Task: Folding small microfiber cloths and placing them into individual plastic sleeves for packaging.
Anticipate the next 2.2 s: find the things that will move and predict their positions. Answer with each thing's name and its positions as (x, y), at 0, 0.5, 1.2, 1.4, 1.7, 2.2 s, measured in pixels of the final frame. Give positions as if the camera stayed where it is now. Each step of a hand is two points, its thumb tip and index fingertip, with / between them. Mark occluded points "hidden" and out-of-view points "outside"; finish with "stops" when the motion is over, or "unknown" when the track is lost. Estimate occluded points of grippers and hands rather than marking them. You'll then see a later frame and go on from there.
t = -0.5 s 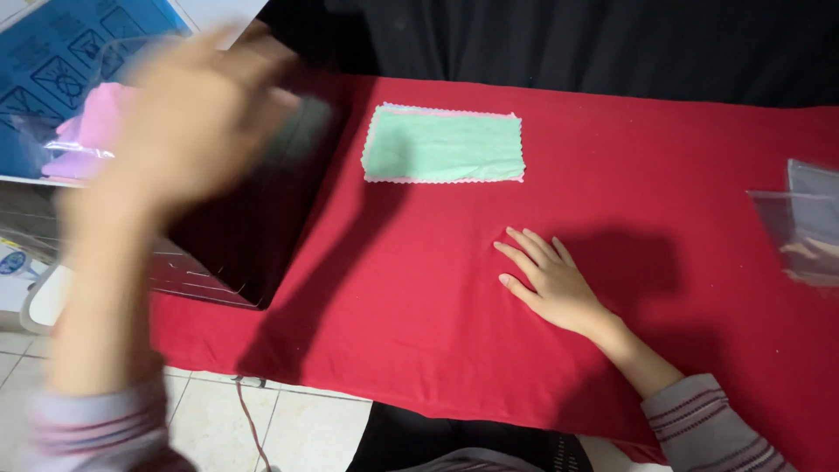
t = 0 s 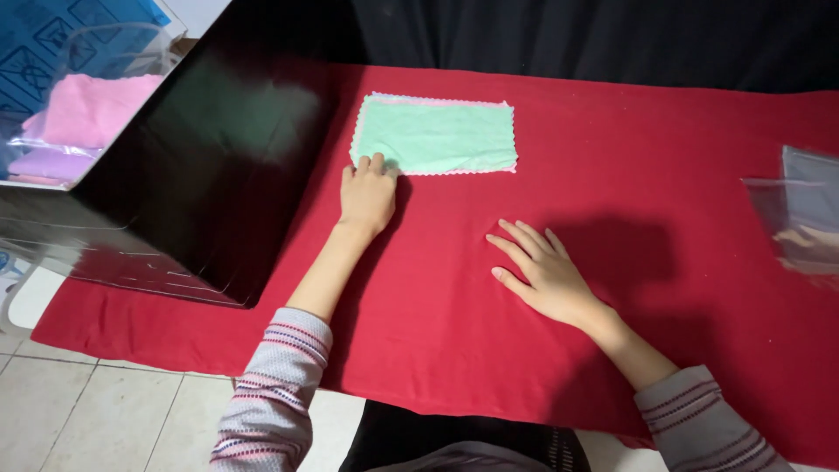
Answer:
left hand: (389, 192)/(394, 179) (385, 190)/(395, 179) (394, 175)/(392, 171) (391, 164)/(389, 162) (388, 149)/(385, 149) (385, 156)/(384, 155)
right hand: (496, 273)/(491, 244) (495, 274)/(491, 244) (498, 271)/(493, 244) (496, 268)/(493, 243) (428, 179)/(414, 174) (465, 129)/(449, 145)

